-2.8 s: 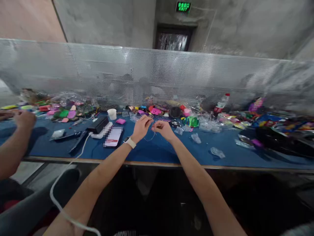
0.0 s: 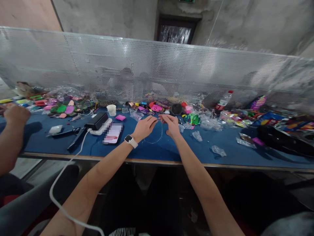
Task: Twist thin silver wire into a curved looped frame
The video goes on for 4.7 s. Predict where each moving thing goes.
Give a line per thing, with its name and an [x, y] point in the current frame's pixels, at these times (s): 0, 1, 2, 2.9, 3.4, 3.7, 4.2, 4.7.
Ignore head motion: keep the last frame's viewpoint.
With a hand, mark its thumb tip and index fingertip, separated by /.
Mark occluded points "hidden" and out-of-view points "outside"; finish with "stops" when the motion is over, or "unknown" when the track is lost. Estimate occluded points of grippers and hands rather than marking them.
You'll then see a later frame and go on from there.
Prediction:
thin silver wire: [158, 138] [156, 137] [156, 137] [153, 136] [153, 136] [153, 137] [155, 137] [154, 133]
right hand: [162, 115]/[159, 117] [154, 125]/[156, 119] [156, 120]/[155, 120] [154, 124]/[157, 119] [154, 125]/[157, 119] [153, 128]/[156, 118] [156, 120]/[158, 116] [157, 116]/[161, 114]

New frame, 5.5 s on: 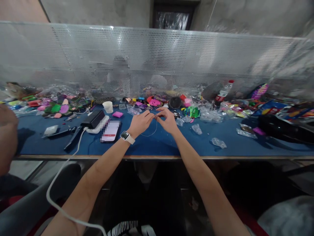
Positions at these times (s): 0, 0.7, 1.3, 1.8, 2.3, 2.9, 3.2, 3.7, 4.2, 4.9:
thin silver wire: [154, 132] [153, 131] [157, 135] [154, 132] [154, 131] [154, 131] [152, 131] [154, 131] [156, 134] [162, 136]
left hand: [153, 117]/[153, 117] [152, 116]/[152, 117] [154, 120]/[155, 121] [154, 118]/[153, 119] [152, 116]/[153, 117] [150, 116]/[152, 116] [149, 116]/[152, 117] [151, 115]/[152, 116] [154, 118]/[156, 120] [159, 124]/[162, 124]
right hand: [154, 118]/[156, 112] [152, 120]/[152, 114] [157, 114]/[158, 122] [157, 112]/[158, 115] [154, 117]/[155, 120] [155, 117]/[154, 115] [152, 121]/[156, 114] [153, 118]/[154, 112] [160, 113]/[161, 119] [165, 116]/[166, 120]

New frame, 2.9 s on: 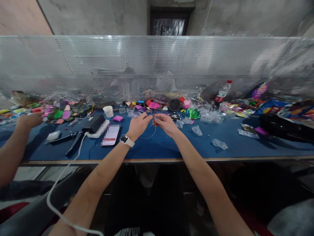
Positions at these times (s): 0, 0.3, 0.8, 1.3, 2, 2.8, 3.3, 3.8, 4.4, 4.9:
thin silver wire: [153, 134] [152, 133] [153, 133] [155, 137] [161, 138] [155, 138] [148, 137] [148, 134] [150, 135] [153, 136]
left hand: [149, 119]/[151, 119] [149, 119]/[151, 119] [150, 118]/[151, 119] [153, 121]/[155, 122] [158, 126]/[161, 126] [154, 120]/[155, 121] [150, 121]/[154, 120] [150, 119]/[150, 116] [148, 116]/[151, 114] [150, 116]/[151, 115]
right hand: [153, 120]/[153, 118] [151, 124]/[155, 116] [152, 121]/[153, 115] [159, 116]/[160, 122] [163, 119]/[164, 123] [156, 116]/[155, 120] [155, 117]/[155, 120] [153, 117]/[152, 117] [153, 118]/[151, 119] [150, 123]/[153, 116]

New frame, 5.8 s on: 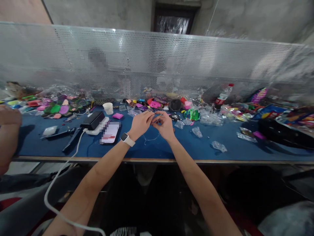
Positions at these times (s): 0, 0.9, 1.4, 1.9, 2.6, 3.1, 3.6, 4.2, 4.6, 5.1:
thin silver wire: [156, 137] [158, 138] [160, 139] [158, 136] [157, 129] [157, 130] [158, 132] [156, 130] [157, 128] [153, 130]
left hand: [152, 116]/[155, 117] [153, 116]/[156, 117] [156, 119]/[158, 120] [153, 112]/[154, 115] [151, 108]/[152, 111] [154, 108]/[152, 113] [156, 110]/[153, 115] [155, 108]/[154, 112] [156, 111]/[158, 111] [152, 108]/[152, 110]
right hand: [152, 123]/[155, 114] [155, 116]/[154, 116] [159, 112]/[160, 121] [155, 111]/[156, 114] [152, 111]/[151, 109] [151, 112]/[151, 107] [153, 112]/[154, 113] [152, 111]/[155, 112] [157, 106]/[158, 113] [152, 110]/[150, 111]

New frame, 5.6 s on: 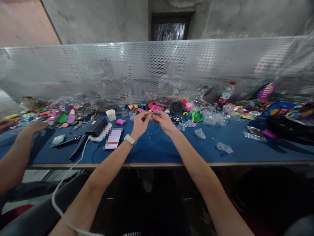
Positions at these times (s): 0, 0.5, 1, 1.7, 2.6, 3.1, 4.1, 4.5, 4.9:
right hand: [151, 115]/[153, 113] [150, 118]/[152, 116] [155, 112]/[156, 117] [152, 116]/[152, 114] [151, 118]/[153, 117] [154, 114]/[158, 121] [152, 117]/[154, 116] stops

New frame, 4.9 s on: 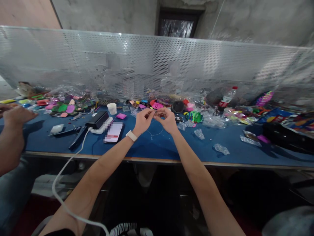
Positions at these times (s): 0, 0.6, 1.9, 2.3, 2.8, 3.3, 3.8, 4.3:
right hand: [153, 116]/[157, 112] [158, 111]/[160, 117] [155, 114]/[156, 113] [157, 113]/[156, 111] [153, 116]/[156, 112] [158, 112]/[159, 115] stops

